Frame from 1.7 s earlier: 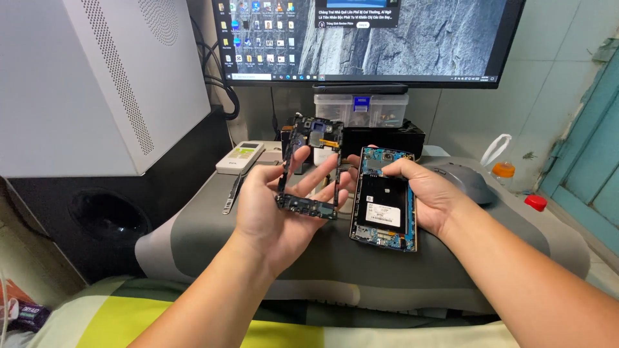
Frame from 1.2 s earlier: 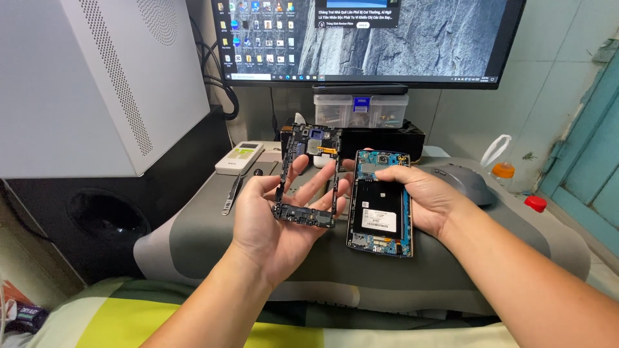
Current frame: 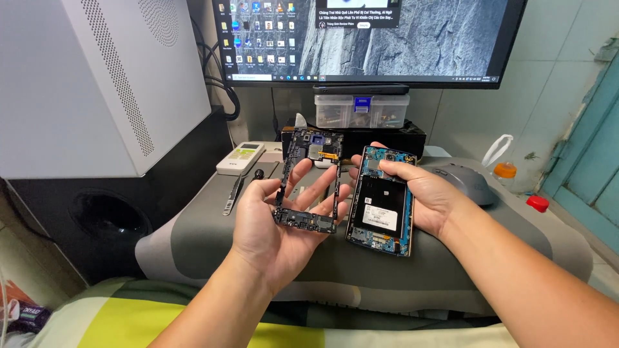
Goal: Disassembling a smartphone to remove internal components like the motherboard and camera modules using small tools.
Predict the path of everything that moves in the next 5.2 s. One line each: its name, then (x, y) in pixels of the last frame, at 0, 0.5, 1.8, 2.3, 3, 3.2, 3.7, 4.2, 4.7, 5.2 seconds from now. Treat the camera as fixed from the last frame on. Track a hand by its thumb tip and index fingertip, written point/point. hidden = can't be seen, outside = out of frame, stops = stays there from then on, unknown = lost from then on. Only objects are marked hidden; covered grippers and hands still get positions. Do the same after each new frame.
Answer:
opened smartphone body: (382, 201) (382, 202) (404, 206) (407, 202) (396, 196) (379, 189) (357, 178) stops
black plastic phone midframe: (309, 180) (310, 169) (395, 184) (399, 184) (395, 186) (383, 182) (364, 175) (357, 174) stops
left hand: (284, 183)/(307, 165) (281, 153)/(312, 159) (410, 210)/(364, 182) (413, 208)/(378, 182) (409, 230)/(366, 183) (380, 222)/(348, 182) (344, 216)/(324, 159) (326, 210)/(324, 153) (332, 207)/(329, 152) (337, 212)/(328, 156)
right hand: (380, 164)/(371, 150) (380, 169)/(372, 152) (429, 140)/(379, 148) (399, 154)/(384, 144) (401, 155)/(389, 144) (398, 155)/(386, 140) (395, 152)/(381, 148) (390, 154)/(374, 151) stops

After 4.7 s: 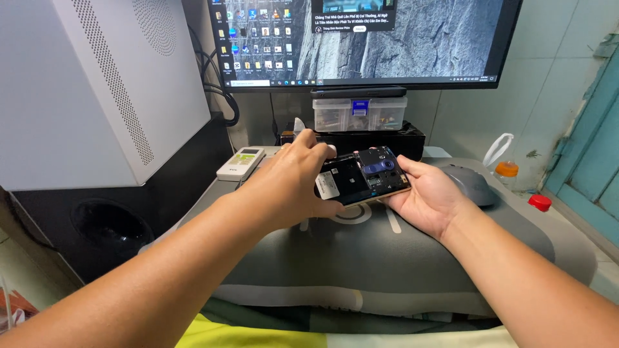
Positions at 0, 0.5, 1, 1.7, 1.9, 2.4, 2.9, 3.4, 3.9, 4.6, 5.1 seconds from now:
opened smartphone body: (353, 180) (353, 181) (358, 179) (352, 195) (358, 197) (364, 179) (367, 180) (372, 193) (386, 215) (358, 201) (356, 181)
black plastic phone midframe: (359, 178) (358, 179) (360, 179) (354, 196) (360, 198) (366, 180) (368, 182) (373, 195) (386, 217) (356, 203) (353, 182)
left hand: (332, 210)/(327, 156) (337, 215)/(327, 159) (319, 157)/(320, 164) (337, 148)/(324, 160) (348, 147)/(337, 157) (333, 135)/(331, 151) (340, 155)/(340, 167) (357, 172)/(345, 192) (376, 214)/(371, 228) (346, 177)/(342, 190) (345, 189)/(322, 182)
right hand: (398, 154)/(375, 152) (393, 156)/(374, 152) (399, 149)/(387, 151) (360, 173)/(354, 178) (362, 171)/(350, 176) (374, 161)/(367, 163) (375, 159)/(370, 163) (377, 154)/(364, 163) (382, 155)/(376, 164) (380, 155)/(375, 170) (393, 147)/(386, 165)

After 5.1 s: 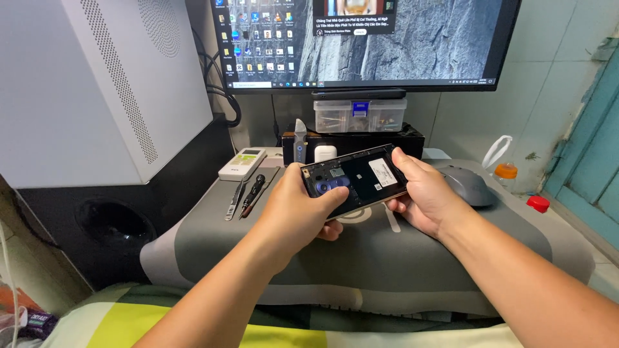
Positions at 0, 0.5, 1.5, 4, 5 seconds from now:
opened smartphone body: (356, 181) (357, 196) (345, 203) stops
black plastic phone midframe: (353, 182) (351, 195) (340, 204) stops
gold precision screwdriver: hidden hidden (316, 182) (322, 165) (314, 187)
left hand: (346, 188)/(323, 181) (338, 194)/(307, 170) (313, 200)/(299, 196) (300, 167)/(305, 187) (332, 189)/(340, 198)
right hand: (392, 148)/(385, 165) (379, 182)/(385, 179) (344, 215)/(355, 194) (592, 148)/(577, 125) (346, 217)/(350, 235)

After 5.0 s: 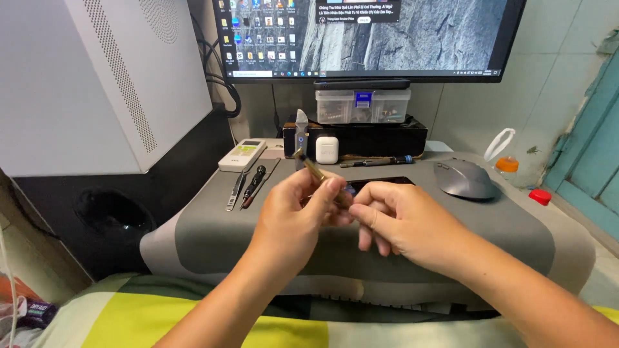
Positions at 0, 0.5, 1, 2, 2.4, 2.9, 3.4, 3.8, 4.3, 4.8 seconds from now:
gold precision screwdriver: (319, 178) (340, 148) (338, 138) (332, 140) hidden hidden hidden (267, 152) (273, 154) (280, 147)
left hand: (337, 180)/(345, 189) (338, 159)/(339, 157) (352, 136)/(351, 140) (343, 137)/(346, 159) (281, 55)/(312, 29) (263, 34)/(264, 18) (222, 3)/(243, 33) (280, 152)/(277, 151) (285, 153)/(282, 151) (297, 146)/(291, 145)
right hand: (351, 209)/(355, 227) (356, 147)/(350, 158) (349, 163)/(347, 169) (348, 157)/(358, 184) (325, 202)/(334, 176) (338, 205)/(341, 178) (330, 206)/(345, 182) (328, 206)/(342, 184) (337, 190)/(341, 179) (344, 190)/(342, 178)

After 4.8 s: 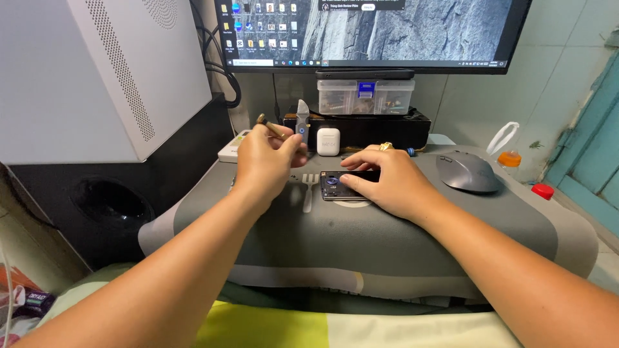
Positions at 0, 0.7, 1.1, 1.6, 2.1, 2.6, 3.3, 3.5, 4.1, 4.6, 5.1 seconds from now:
gold precision screwdriver: (280, 136) (314, 147) (317, 149) (315, 145) (301, 138) (317, 138) (319, 137) (319, 138) (320, 137) (318, 132) (246, 159)
left hand: (298, 135)/(291, 134) (332, 142)/(324, 144) (335, 145)/(327, 145) (327, 142)/(321, 135) (312, 138)/(291, 105) (323, 144)/(317, 101) (322, 146)/(320, 104) (323, 146)/(319, 105) (320, 146)/(325, 103) (318, 144)/(307, 90) (241, 167)/(238, 163)
right hand: (345, 181)/(343, 169) (349, 182)/(351, 181) (349, 184)/(353, 182) (337, 191)/(348, 172) (330, 201)/(342, 174) (331, 200)/(341, 175) (331, 200)/(341, 175) (331, 199)/(341, 175) (333, 191)/(341, 175) stops

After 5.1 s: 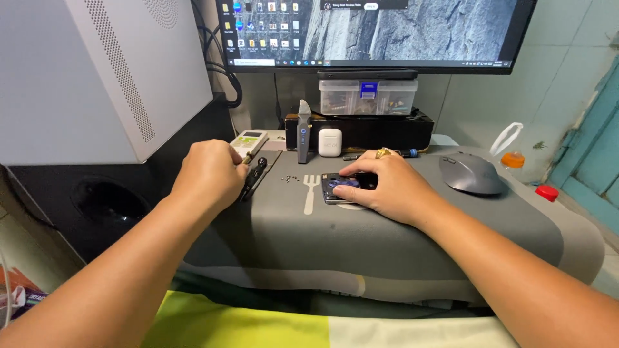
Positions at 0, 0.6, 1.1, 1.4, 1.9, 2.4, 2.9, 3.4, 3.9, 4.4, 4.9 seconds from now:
gold precision screwdriver: (247, 159) hidden hidden hidden hidden hidden hidden hidden (251, 179) stops
black precision screwdriver: (255, 175) (262, 160) (251, 145) (256, 145) (257, 142) (242, 133) (253, 147) (302, 144) (314, 151) stops
left hand: (241, 167)/(238, 164) (259, 164)/(239, 167) (256, 138)/(242, 132) (263, 144)/(256, 142) (264, 137)/(256, 138) (246, 120)/(238, 126) (259, 140)/(249, 142) (304, 134)/(296, 134) (316, 143)/(308, 145) stops
right hand: (335, 191)/(343, 176) (337, 191)/(343, 176) (336, 191)/(342, 176) (336, 191)/(343, 176) (336, 191)/(343, 176) (335, 190)/(343, 176) (337, 190)/(343, 176) (344, 185)/(344, 172) stops

